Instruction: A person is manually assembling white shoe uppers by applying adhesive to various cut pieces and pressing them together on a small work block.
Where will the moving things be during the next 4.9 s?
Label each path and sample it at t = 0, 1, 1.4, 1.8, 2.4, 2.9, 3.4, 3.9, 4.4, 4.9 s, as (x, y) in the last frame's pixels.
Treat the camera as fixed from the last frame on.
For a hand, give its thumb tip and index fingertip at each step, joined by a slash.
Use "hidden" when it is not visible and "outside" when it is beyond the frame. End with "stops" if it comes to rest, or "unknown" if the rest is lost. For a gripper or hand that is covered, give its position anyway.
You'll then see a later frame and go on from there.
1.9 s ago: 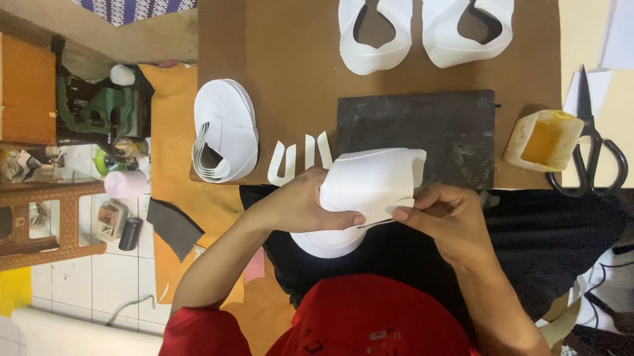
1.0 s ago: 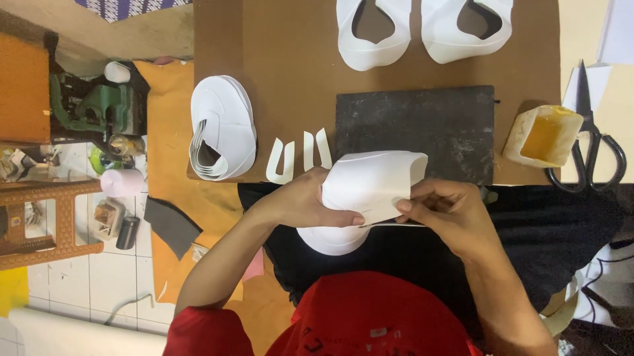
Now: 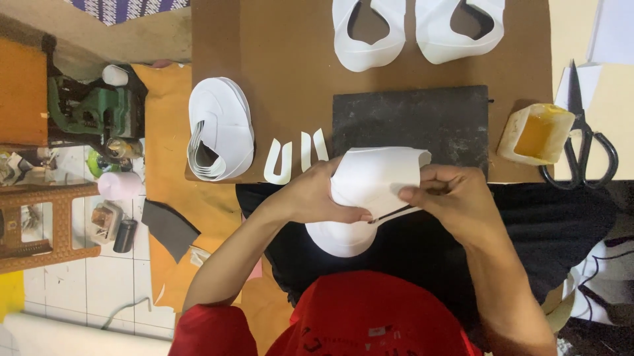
white shoe upper: (369, 192) (375, 174) (370, 186) (352, 177) (364, 159) (359, 155) (352, 147) (363, 150) (367, 163) (362, 157)
left hand: (368, 221)/(364, 168) (374, 191)/(360, 190) (374, 207)/(369, 174) (296, 148)/(332, 140) (366, 194)/(365, 171) (357, 185)/(363, 175) (367, 183)/(358, 155) (356, 168)/(353, 157) (384, 180)/(368, 169) (377, 172)/(358, 170)
right hand: (405, 194)/(411, 189) (387, 204)/(399, 161) (391, 199)/(397, 186) (387, 208)/(394, 172) (411, 185)/(405, 173) (397, 207)/(391, 181) (382, 217)/(384, 180) (394, 176)/(396, 165) (388, 180)/(391, 172) (394, 184)/(396, 175)

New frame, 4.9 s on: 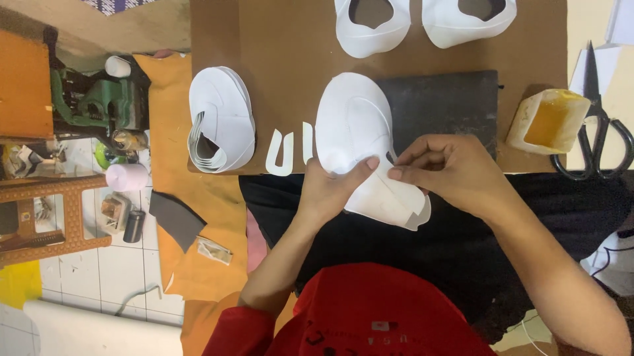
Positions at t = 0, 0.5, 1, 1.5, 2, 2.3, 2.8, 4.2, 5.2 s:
white shoe upper: (365, 148) (364, 150) (347, 132) (344, 131) (351, 149) (368, 145) (356, 167) (389, 141) (410, 165)
left hand: (380, 164)/(361, 162) (396, 173)/(362, 152) (383, 154)/(339, 123) (371, 156)/(334, 124) (348, 154)/(360, 158) (365, 161)/(375, 157) (287, 141)/(317, 131) (375, 182)/(360, 145) (383, 169)/(377, 172)
right hand: (399, 176)/(401, 167) (396, 173)/(402, 166) (401, 174)/(403, 162) (394, 188)/(391, 162) (383, 164)/(375, 162) (378, 159)/(373, 162) (384, 196)/(392, 181) (395, 186)/(408, 155) (382, 196)/(409, 162)

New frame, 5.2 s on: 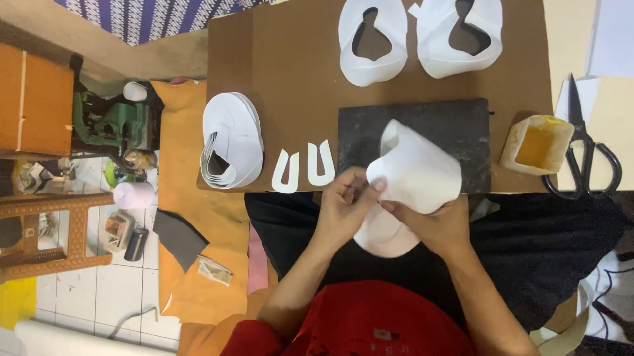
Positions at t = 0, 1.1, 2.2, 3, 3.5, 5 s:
white shoe upper: (408, 184) (412, 162) (392, 187) (238, 158) (234, 142) (234, 142)
left hand: (384, 186)/(378, 189) (348, 205)/(351, 168) (369, 209)/(372, 169) (211, 168)/(203, 149) (202, 158)/(201, 159) (447, 174)/(426, 149)
right hand: (382, 212)/(407, 181) (456, 211)/(403, 181) (407, 209)/(414, 193) (364, 187)/(360, 153) (387, 186)/(381, 175) (487, 170)/(425, 160)

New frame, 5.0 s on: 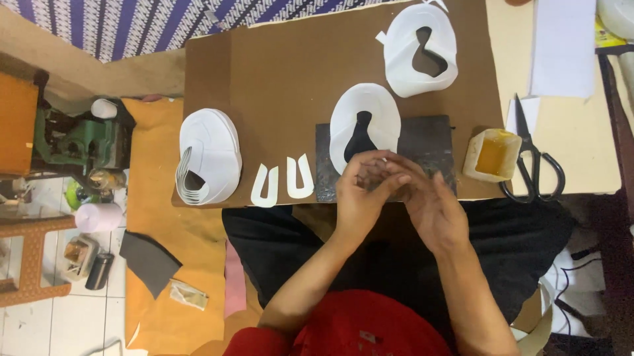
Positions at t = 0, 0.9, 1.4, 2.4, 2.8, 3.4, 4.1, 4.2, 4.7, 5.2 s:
white shoe upper: (365, 130) (365, 130) (365, 130) (365, 130) (365, 130) (365, 130) (368, 135) (367, 135) (376, 148) (395, 155)
white U-shaped strip: (265, 187) (265, 187) (265, 187) (267, 191) (293, 176) (408, 196) (419, 200) (420, 199) (390, 207) (394, 220)
left hand: (409, 178)/(390, 156) (386, 178)/(392, 200) (402, 180)/(399, 184) (262, 197)/(249, 194) (281, 195)/(293, 186) (357, 169)/(374, 174) (369, 109)/(346, 97) (369, 107)/(352, 98) (364, 133)/(369, 137) (371, 156)/(373, 170)
right hand: (441, 172)/(389, 165) (442, 200)/(387, 161) (455, 178)/(387, 167) (391, 204)/(383, 193) (391, 190)/(371, 188) (407, 183)/(405, 179) (416, 184)/(417, 186) (420, 182)/(422, 183) (396, 192)/(395, 189) (398, 205)/(398, 204)

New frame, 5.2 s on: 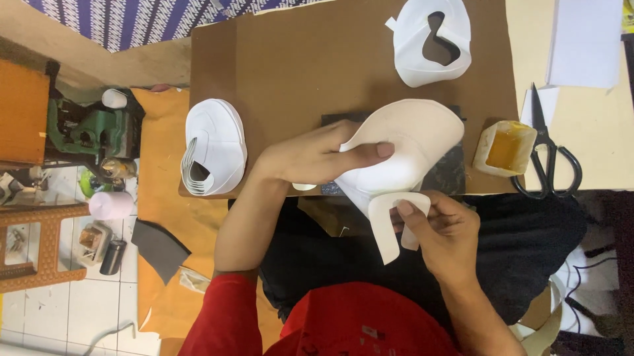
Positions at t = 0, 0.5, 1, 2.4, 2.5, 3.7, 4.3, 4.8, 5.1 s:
white shoe upper: (396, 153) (400, 159) (399, 161) (389, 162) (383, 161) (387, 171) (384, 174) (380, 175) (376, 178)
white U-shaped strip: (396, 221) (397, 225) (395, 223) (420, 210) (428, 202) (424, 224) (419, 206) (414, 207) (409, 208)
left hand: (372, 153)/(376, 168) (375, 162)/(371, 182) (368, 164)/(373, 179) (370, 203)/(366, 183) (373, 201)/(368, 188) (384, 210)/(363, 199) (366, 226)/(362, 198) (382, 210)/(355, 197) (371, 222)/(368, 185)
right hand: (402, 204)/(403, 202) (399, 208)/(403, 208) (398, 206)/(403, 208) (417, 229)/(422, 198) (436, 223)/(431, 192) (394, 210)/(402, 202) (399, 208)/(413, 204) (391, 209)/(400, 202) (394, 213)/(406, 207)

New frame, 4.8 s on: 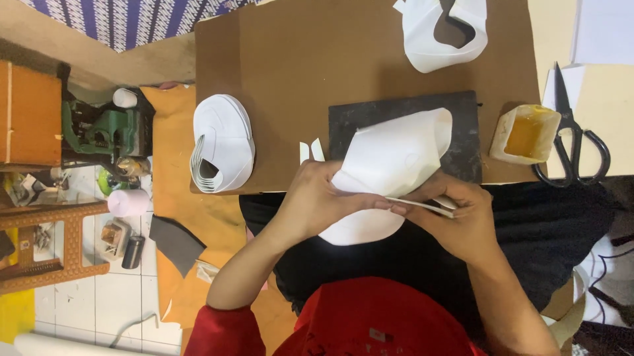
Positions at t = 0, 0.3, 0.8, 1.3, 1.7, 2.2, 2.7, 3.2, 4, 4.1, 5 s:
white shoe upper: (384, 173) (381, 176) (377, 174) (378, 185) (378, 189) (376, 193) (381, 189) (380, 195) (385, 197) (388, 188) (374, 157)
white U-shaped strip: (422, 205) (417, 206) (406, 199) (403, 201) (399, 210) (398, 216) hidden hidden hidden hidden hidden
left hand: (387, 210)/(359, 196) (375, 223)/(372, 183) (377, 207)/(356, 187) (376, 217)/(365, 181) (368, 225)/(369, 187) (362, 222)/(360, 187) (392, 215)/(377, 155) (373, 222)/(375, 174) (377, 199)/(380, 172) (377, 199)/(380, 174) (340, 172)/(357, 164)
right hand: (399, 206)/(408, 199) (401, 210)/(414, 204) (407, 203)/(422, 194) (418, 201)/(435, 199) (415, 203)/(435, 200) (417, 200)/(424, 192) (389, 211)/(409, 162) (417, 199)/(421, 186) (403, 210)/(407, 193) (404, 210)/(403, 195) (393, 201)/(405, 176)

